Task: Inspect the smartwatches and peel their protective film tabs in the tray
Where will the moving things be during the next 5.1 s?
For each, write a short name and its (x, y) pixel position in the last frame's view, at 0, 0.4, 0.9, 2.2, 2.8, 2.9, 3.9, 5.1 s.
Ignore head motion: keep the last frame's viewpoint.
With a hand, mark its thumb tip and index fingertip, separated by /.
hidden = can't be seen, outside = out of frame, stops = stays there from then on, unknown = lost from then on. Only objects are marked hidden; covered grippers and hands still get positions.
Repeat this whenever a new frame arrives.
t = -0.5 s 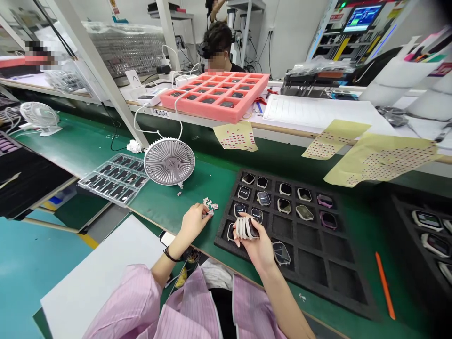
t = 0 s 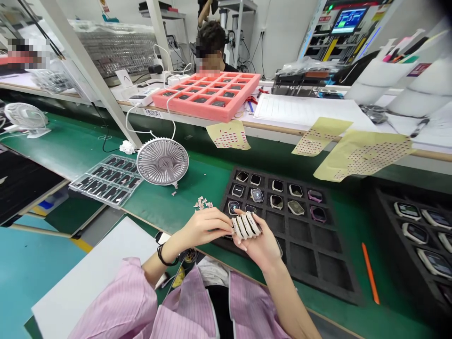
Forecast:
stack of silver smartwatches: (246, 226) (248, 236) (247, 240) (251, 231) (259, 231) (261, 231) (262, 231) (250, 236)
left hand: (231, 233)/(234, 234) (232, 241)/(238, 243) (233, 249)/(231, 244) (226, 210)/(227, 211) (251, 224)/(245, 224) (251, 224)/(246, 224) (249, 235)/(260, 224) (235, 239)/(244, 239)
right hand: (249, 213)/(235, 210) (248, 221)/(235, 219) (247, 227)/(232, 220) (256, 220)/(248, 205) (265, 226)/(266, 207) (265, 228)/(269, 209) (265, 228)/(268, 211) (249, 220)/(231, 215)

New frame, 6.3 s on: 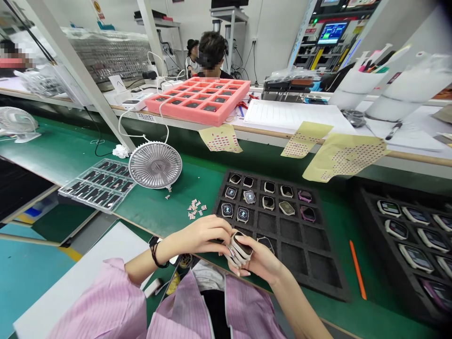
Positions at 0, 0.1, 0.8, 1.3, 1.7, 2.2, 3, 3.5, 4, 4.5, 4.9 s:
stack of silver smartwatches: (240, 250) (240, 249) (228, 250) (234, 243) (237, 237) (236, 244) (231, 252) (232, 261) (270, 196) stops
left hand: (230, 255)/(229, 248) (231, 258)/(226, 248) (209, 216)/(205, 212) (200, 214)/(200, 215) (223, 232)/(229, 231) (230, 240)/(236, 243) (230, 251)/(223, 244) (237, 260)/(227, 249) (266, 206)/(281, 185) (269, 199)/(279, 187) (280, 208)/(279, 189)
right hand: (235, 236)/(226, 239) (233, 237)/(227, 240) (226, 238)/(219, 226) (234, 230)/(226, 219) (238, 224)/(224, 219) (235, 226)/(226, 235) (229, 236)/(219, 239) (231, 241)/(222, 249) (264, 194)/(263, 181) (270, 188)/(270, 177) (273, 196)/(266, 191)

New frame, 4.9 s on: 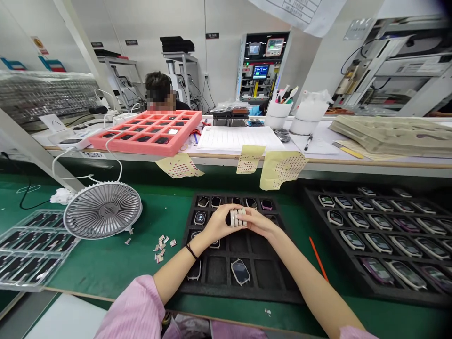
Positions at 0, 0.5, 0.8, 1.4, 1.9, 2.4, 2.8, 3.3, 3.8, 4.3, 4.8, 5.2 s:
stack of silver smartwatches: (237, 218) (247, 207) (244, 210) (241, 211) (241, 212) (241, 212) (250, 207) (262, 201) (272, 196) (277, 203) (291, 213) (283, 218)
left hand: (245, 228)/(241, 209) (234, 209)/(225, 199) (220, 202)/(226, 201) (221, 207)/(223, 203) (222, 208)/(224, 204) (221, 207)/(223, 204) (218, 206)/(220, 204) (218, 205)/(221, 204) (219, 203)/(220, 202) (238, 228)/(237, 225) (246, 238)/(247, 235) (251, 246)/(256, 236)
right hand: (236, 218)/(231, 213) (240, 206)/(239, 201) (237, 207)/(238, 202) (236, 210)/(236, 204) (236, 210)/(236, 205) (236, 210)/(236, 204) (242, 205)/(243, 200) (255, 197)/(256, 193) (263, 193)/(268, 190) (266, 203)/(271, 195) (278, 214)/(283, 202) (272, 222)/(273, 208)

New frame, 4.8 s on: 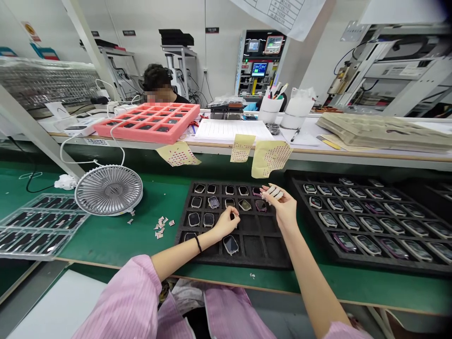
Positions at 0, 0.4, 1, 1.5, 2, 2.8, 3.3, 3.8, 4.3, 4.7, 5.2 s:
stack of silver smartwatches: (275, 193) (267, 197) (259, 215) (266, 221) hidden hidden hidden hidden hidden hidden hidden
silver smartwatch: (231, 245) (231, 245) (231, 245) (231, 245) (233, 245) (194, 238) (193, 239) (201, 242) (215, 234) stops
silver smartwatch: (190, 237) (190, 237) (190, 237) (190, 237) (190, 237) (191, 241) (192, 243) (197, 245) (210, 237) stops
left hand: (236, 218)/(237, 215) (240, 223)/(245, 214) (251, 228)/(254, 210) (285, 265)/(281, 237) (237, 251)/(236, 240) (195, 243)/(200, 232) (190, 248)/(201, 231) (207, 253)/(208, 235) (160, 239)/(160, 239) (162, 239)/(162, 241) (163, 233)/(161, 234)
right hand: (264, 193)/(269, 185) (258, 200)/(260, 190) (262, 202)/(256, 204) (262, 215)/(259, 216) (255, 227)/(251, 215) (252, 239)/(250, 220) (220, 240)/(213, 228) (196, 238)/(195, 226) (209, 227)/(209, 221) stops

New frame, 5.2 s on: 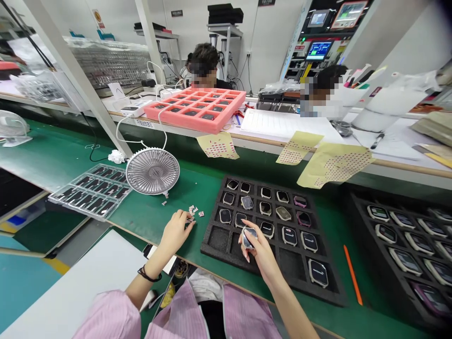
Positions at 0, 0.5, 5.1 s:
left hand: (193, 221)/(191, 220) (238, 249)/(250, 232) unknown
right hand: (246, 229)/(241, 220) (237, 236)/(241, 216) (246, 249)/(241, 234)

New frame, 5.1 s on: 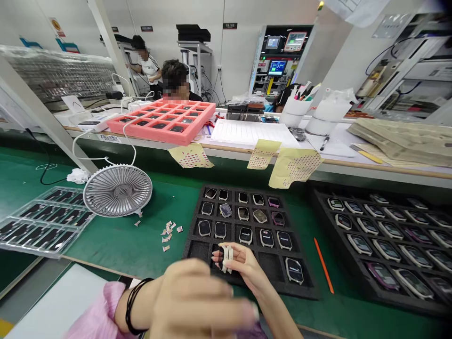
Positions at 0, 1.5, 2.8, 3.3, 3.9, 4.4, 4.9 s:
silver smartwatch: (227, 259) (218, 255) (224, 255) (224, 255) (224, 255) (224, 255) hidden
silver smartwatch: (222, 258) (202, 252) (205, 250) (204, 252) (199, 252) stops
orange plastic pry stick: (323, 265) (323, 265) (328, 263) (332, 246) (242, 263) (232, 258) (239, 238)
purple smartwatch: (274, 202) (274, 202) (274, 202) (274, 202) (274, 202) (273, 198) (254, 222)
right hand: (224, 263)/(220, 247) (216, 251)/(213, 236) (324, 272)/(321, 267) (343, 269)/(331, 260) (260, 232)/(250, 228) (268, 194)/(270, 191) (253, 212)/(252, 213)

